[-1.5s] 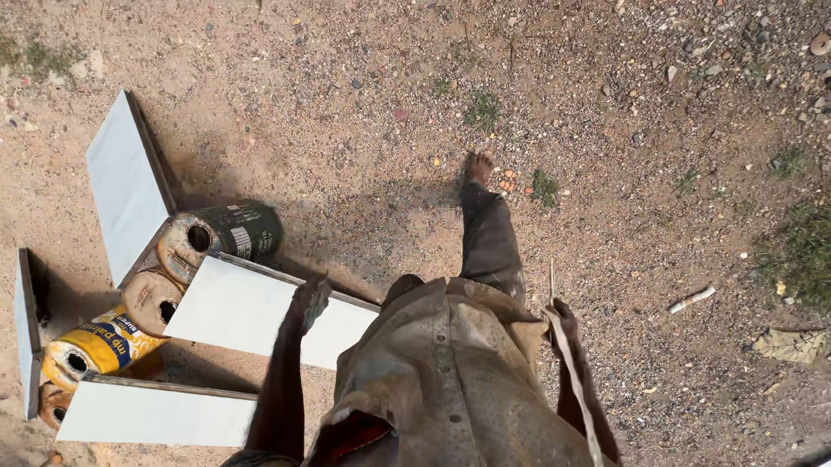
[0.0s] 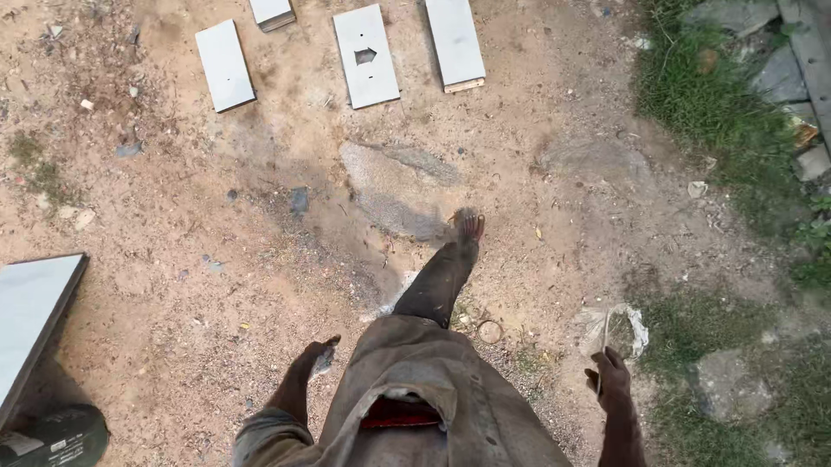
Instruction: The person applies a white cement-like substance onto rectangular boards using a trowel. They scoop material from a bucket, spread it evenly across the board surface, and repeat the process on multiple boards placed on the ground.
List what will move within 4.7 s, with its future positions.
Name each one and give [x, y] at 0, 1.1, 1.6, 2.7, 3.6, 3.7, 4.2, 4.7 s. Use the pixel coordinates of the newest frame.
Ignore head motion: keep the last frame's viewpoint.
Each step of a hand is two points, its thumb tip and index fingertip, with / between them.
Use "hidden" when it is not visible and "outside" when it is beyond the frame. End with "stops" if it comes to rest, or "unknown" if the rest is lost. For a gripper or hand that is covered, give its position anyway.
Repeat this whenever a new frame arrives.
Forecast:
wide metal putty scraper: [604, 348] outside outside outside outside outside outside outside
left hand: [343, 327]/[340, 337] outside outside outside outside outside outside outside
right hand: [591, 344]/[594, 340] outside outside outside outside outside outside outside

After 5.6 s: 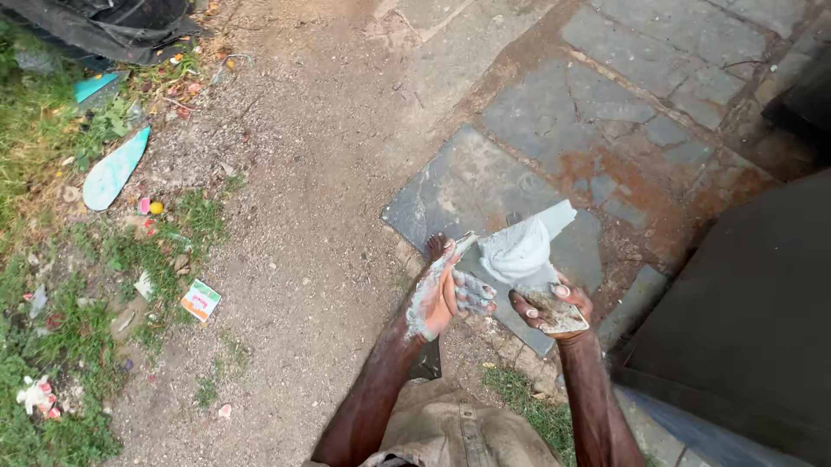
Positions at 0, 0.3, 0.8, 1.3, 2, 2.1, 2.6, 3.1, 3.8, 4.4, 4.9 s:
wide metal putty scraper: [532, 266] [547, 68] outside outside outside outside outside outside outside outside outside
left hand: [439, 252]/[463, 252] [470, 54]/[488, 76] outside outside outside outside outside outside outside outside outside
right hand: [566, 289]/[523, 268] [574, 79]/[538, 79] outside outside outside outside outside outside outside outside outside

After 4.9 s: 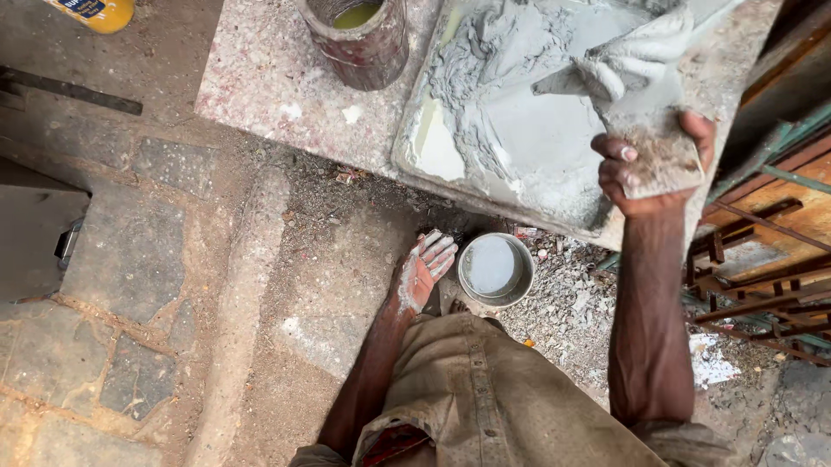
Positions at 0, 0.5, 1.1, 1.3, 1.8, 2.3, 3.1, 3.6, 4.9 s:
wide metal putty scraper: [643, 93] [509, 116] [559, 113] [521, 116] [533, 148] [543, 157] [558, 137] [533, 133] [615, 107]
left hand: [414, 242]/[434, 229] [401, 198]/[420, 191] [402, 200]/[422, 195] [407, 195]/[424, 185] [407, 189]/[425, 182] [408, 182]/[428, 174] [489, 122]/[516, 148] [467, 77]/[517, 71] [497, 96]/[541, 98]
right hand: [682, 110]/[617, 89] [518, 136]/[522, 110] [561, 152]/[565, 118] [524, 153]/[527, 114] [539, 188]/[537, 149] [557, 187]/[548, 155] [558, 174]/[575, 131] [529, 179]/[539, 130] [631, 158]/[604, 127]

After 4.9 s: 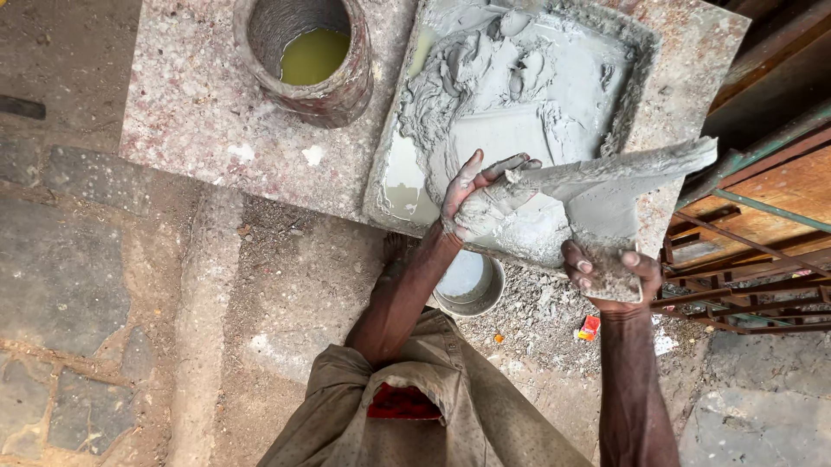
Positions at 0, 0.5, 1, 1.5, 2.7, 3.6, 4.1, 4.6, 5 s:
wide metal putty scraper: [604, 201] [517, 222] [583, 274] [587, 357] outside outside outside outside outside
left hand: [478, 157]/[523, 162] [437, 151]/[489, 135] [480, 237]/[566, 259] [540, 252]/[581, 284] outside outside outside outside outside
right hand: [621, 260]/[592, 217] [527, 283]/[528, 225] [606, 327]/[587, 276] [584, 406]/[586, 351] outside outside outside outside outside

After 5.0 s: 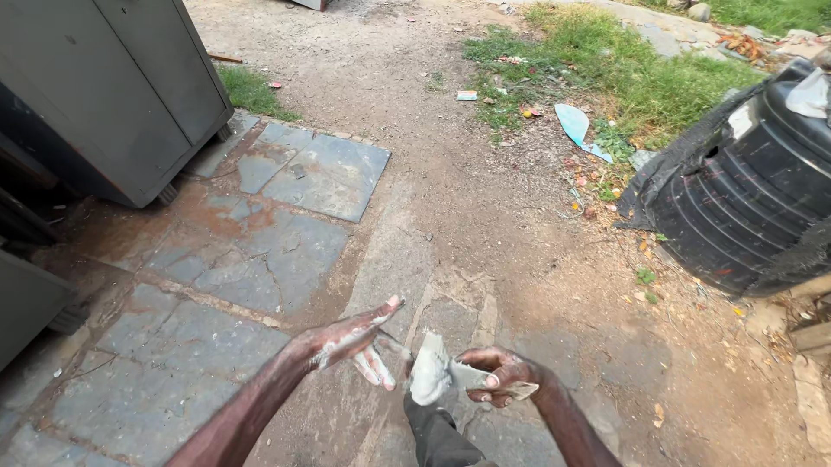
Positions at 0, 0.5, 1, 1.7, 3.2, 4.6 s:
wide metal putty scraper: [454, 374] [378, 175] [350, 65] outside outside outside
left hand: [389, 302]/[392, 311] [338, 138]/[361, 171] [291, 15]/[309, 45] outside outside outside
right hand: [494, 380]/[454, 367] [397, 173]/[375, 181] [367, 65]/[348, 72] outside/[309, 3] outside outside

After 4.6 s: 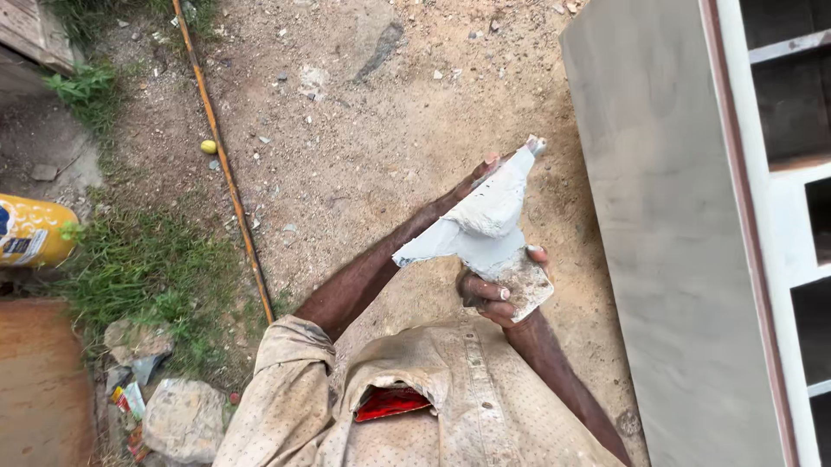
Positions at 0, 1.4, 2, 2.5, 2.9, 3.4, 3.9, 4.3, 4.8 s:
wide metal putty scraper: [487, 240] outside outside outside outside outside outside outside outside
left hand: [479, 149]/[500, 139] outside outside outside outside outside outside outside outside
right hand: [539, 253]/[476, 243] outside outside outside outside outside outside outside outside

